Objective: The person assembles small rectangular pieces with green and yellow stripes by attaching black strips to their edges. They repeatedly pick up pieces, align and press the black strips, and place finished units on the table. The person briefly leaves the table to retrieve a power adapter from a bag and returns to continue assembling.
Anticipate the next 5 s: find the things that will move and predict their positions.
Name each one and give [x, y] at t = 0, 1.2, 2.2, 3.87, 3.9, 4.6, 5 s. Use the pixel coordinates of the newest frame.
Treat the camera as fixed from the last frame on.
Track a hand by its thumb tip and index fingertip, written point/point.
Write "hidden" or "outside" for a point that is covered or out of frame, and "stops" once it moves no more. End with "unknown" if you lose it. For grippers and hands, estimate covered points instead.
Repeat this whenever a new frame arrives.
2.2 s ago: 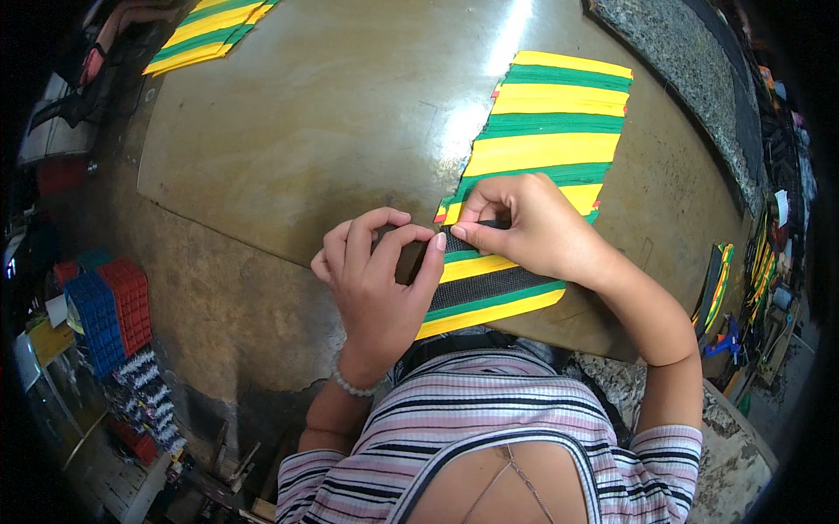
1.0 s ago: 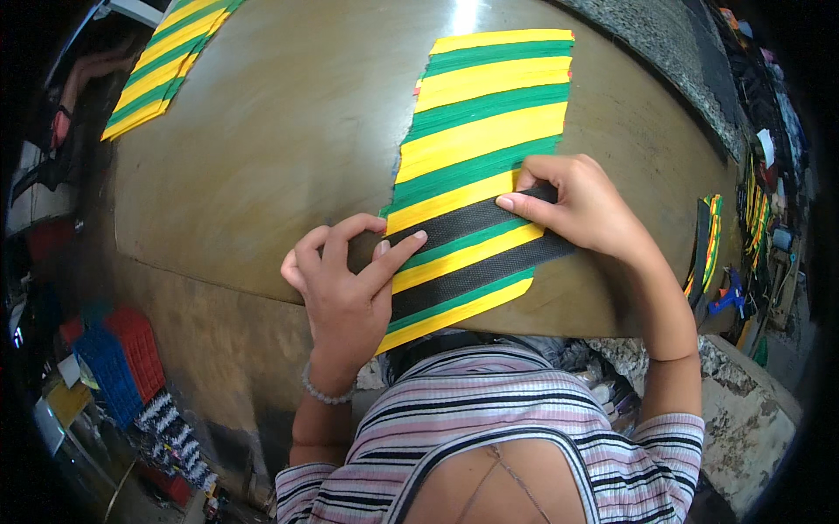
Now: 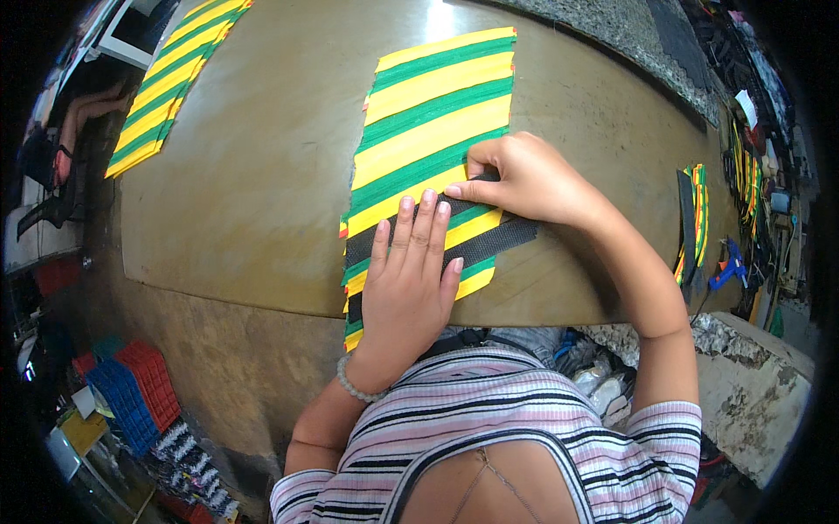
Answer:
black webbing strip: [446, 210] [454, 205] [459, 201] [481, 230] stops
black webbing strip: hidden hidden hidden [642, 44] [644, 44] [671, 72] [601, 320]
left hand: [454, 262]/[440, 206] [454, 265]/[440, 207] [453, 265]/[443, 209] [494, 279]/[489, 220] [492, 282]/[488, 221] [518, 268]/[526, 246] [532, 333]/[529, 322]
right hand: [455, 195]/[488, 186] [494, 176]/[512, 179] [502, 176]/[518, 168] [639, 37]/[655, 46] [640, 36]/[656, 45] [654, 153]/[650, 136] [548, 338]/[559, 320]

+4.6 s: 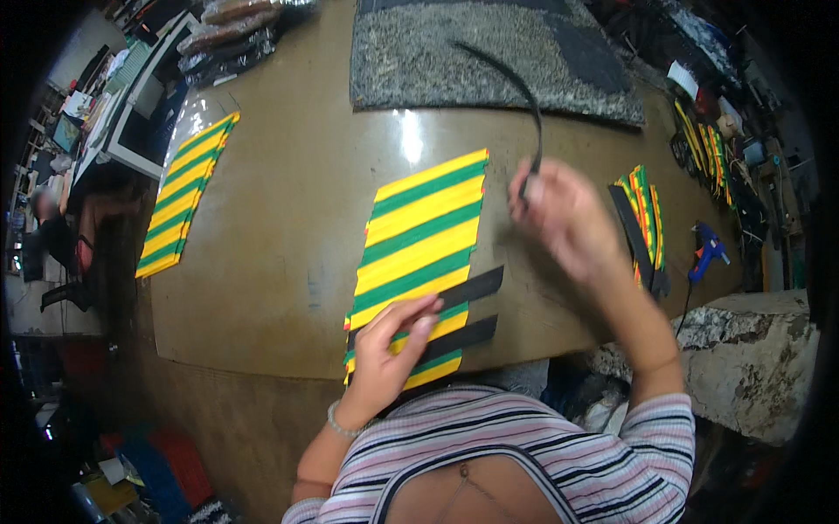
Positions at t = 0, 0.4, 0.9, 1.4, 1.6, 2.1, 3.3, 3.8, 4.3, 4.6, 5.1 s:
black webbing strip: [532, 105] [519, 352] [458, 273] [449, 289] [449, 290] [451, 284] [445, 277] [445, 277] [442, 278] [441, 278] [449, 273]
left hand: [429, 323]/[435, 306] [454, 373]/[450, 364] [376, 342]/[370, 328] [361, 322]/[357, 306] [360, 322]/[356, 305] [371, 318]/[362, 298] [381, 328]/[377, 310] [401, 338]/[399, 313] [404, 326]/[418, 284] [417, 321]/[417, 285] [448, 308]/[441, 276]
right hand: [537, 189]/[532, 175] [467, 375]/[474, 359] [406, 292]/[414, 280] [381, 308]/[387, 302] [381, 309]/[387, 304] [392, 302]/[398, 298] [461, 261]/[468, 254] [462, 262]/[467, 255] [460, 261]/[467, 253] [458, 261]/[466, 251] [484, 242]/[493, 239]

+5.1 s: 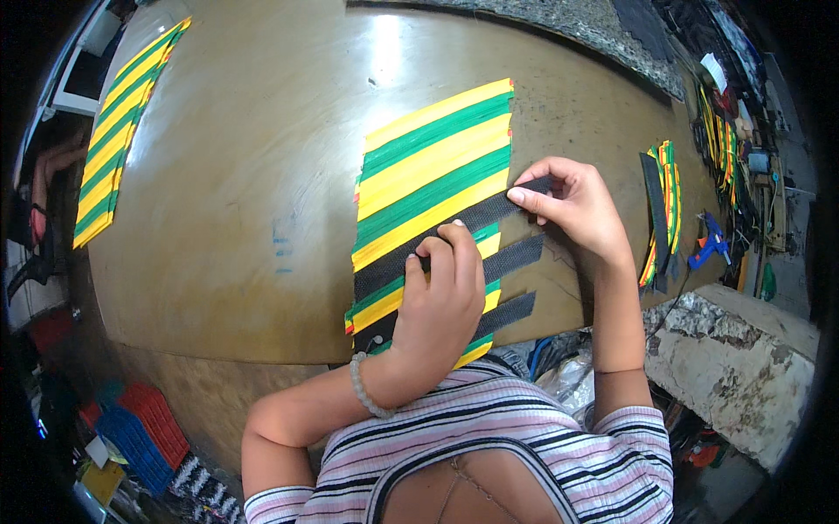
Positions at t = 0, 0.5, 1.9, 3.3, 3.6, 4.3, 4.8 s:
black webbing strip: [456, 224] [456, 226] [435, 253] stops
black webbing strip: hidden hidden [615, 41] [543, 320] [490, 203] [474, 197] [479, 200]
left hand: [456, 272]/[450, 230] [446, 277]/[454, 228] [358, 321]/[369, 285] [460, 359]/[455, 356] [363, 274]/[353, 259] [358, 239]/[349, 220] [364, 234]/[353, 215]
right hand: [508, 193]/[515, 189] [514, 192]/[525, 183] [604, 28]/[611, 29] [478, 344]/[474, 329] [417, 222]/[425, 222] [395, 207]/[404, 211] [398, 209]/[404, 215]

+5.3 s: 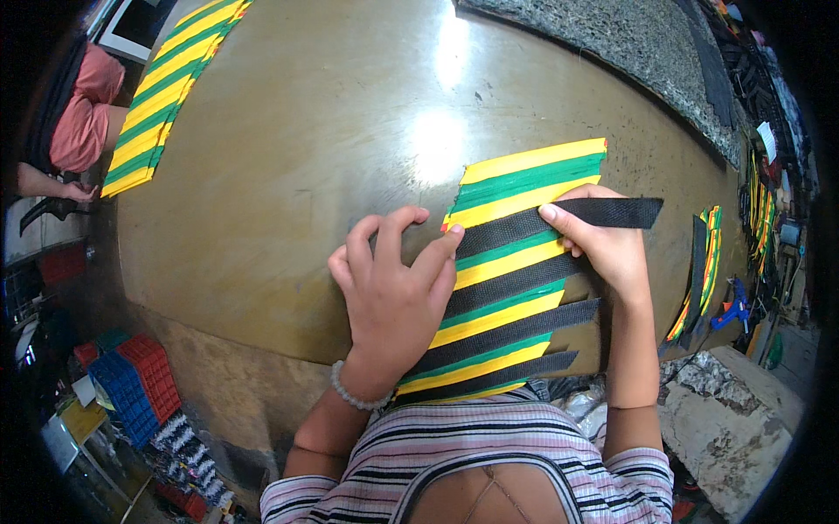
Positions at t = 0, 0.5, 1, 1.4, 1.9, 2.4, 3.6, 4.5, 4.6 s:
left hand: [439, 261]/[450, 240] [434, 268]/[458, 240] [467, 276]/[487, 234] [506, 275]/[518, 230] [513, 269]/[527, 228] [525, 266]/[535, 218] [534, 260]/[550, 220] [514, 229]/[545, 186] [515, 232]/[541, 197]
right hand: [539, 208]/[550, 216] [544, 215]/[557, 216] [537, 212]/[551, 212] [572, 201]/[579, 211] [573, 206]/[582, 203] [570, 202]/[581, 198] [598, 200]/[619, 179] [615, 202]/[616, 201] [610, 202]/[611, 203]

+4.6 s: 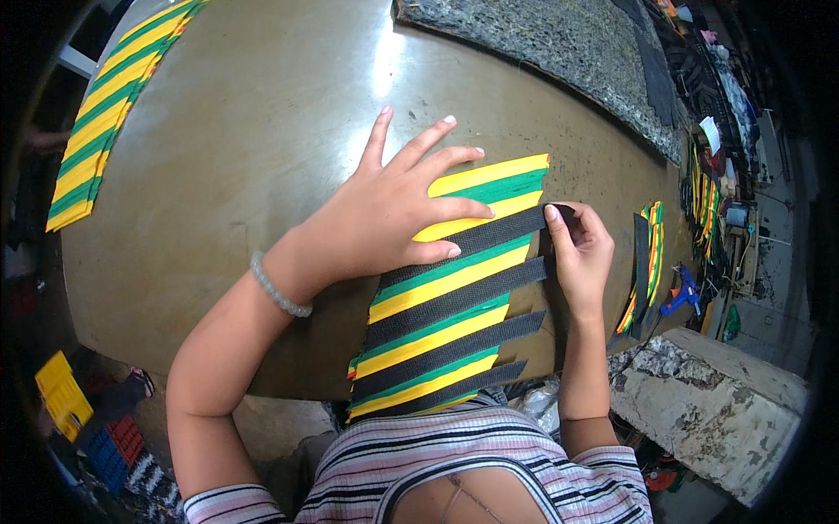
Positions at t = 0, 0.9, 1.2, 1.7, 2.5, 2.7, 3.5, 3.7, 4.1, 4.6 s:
green and yellow striped panel: [448, 291] [448, 291] [448, 291] [448, 291] [443, 305] [446, 307] [451, 302] stops
black webbing strip: [477, 238] [484, 233] [482, 233] [469, 231] [468, 221] stops
black webbing strip: hidden hidden hidden hidden hidden hidden [635, 97] [633, 98] [636, 94] [744, 92]
left hand: [453, 249]/[478, 213] [450, 253]/[469, 235] [450, 250]/[468, 232] [417, 256]/[443, 244] [389, 301]/[388, 243] [412, 318]/[410, 251] [424, 386]/[429, 325] [425, 386]/[430, 326] [427, 381]/[427, 325] [430, 356]/[433, 326]
right hand: [549, 210]/[550, 211] [570, 215]/[581, 195] [547, 235]/[536, 209] [505, 241]/[498, 219] [545, 213]/[552, 187] [497, 256]/[510, 235] [626, 94]/[630, 93] [628, 96]/[633, 96] [643, 88]/[645, 83] [739, 120]/[732, 109]

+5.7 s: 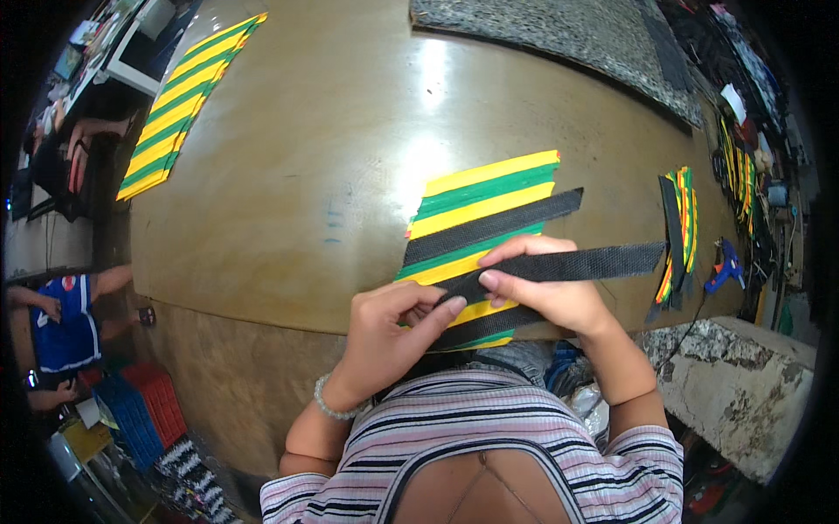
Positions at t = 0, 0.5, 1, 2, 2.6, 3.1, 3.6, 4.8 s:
black webbing strip: [551, 267] [527, 178] [527, 179] [522, 175] [516, 175] [515, 176] [523, 174] [495, 113]
left hand: [455, 305]/[447, 301] [409, 226]/[404, 201] [415, 200]/[425, 179] [427, 201]/[422, 195] [429, 208]/[458, 196] [461, 212]/[475, 183] [489, 216]/[507, 183] [452, 159]/[460, 119]
right hand: [490, 281]/[484, 266] [468, 182]/[469, 178] [469, 182]/[469, 179] [528, 171]/[535, 176] [527, 175]/[537, 179] [520, 172]/[531, 174] [549, 162]/[555, 168] [665, 259]/[672, 236]

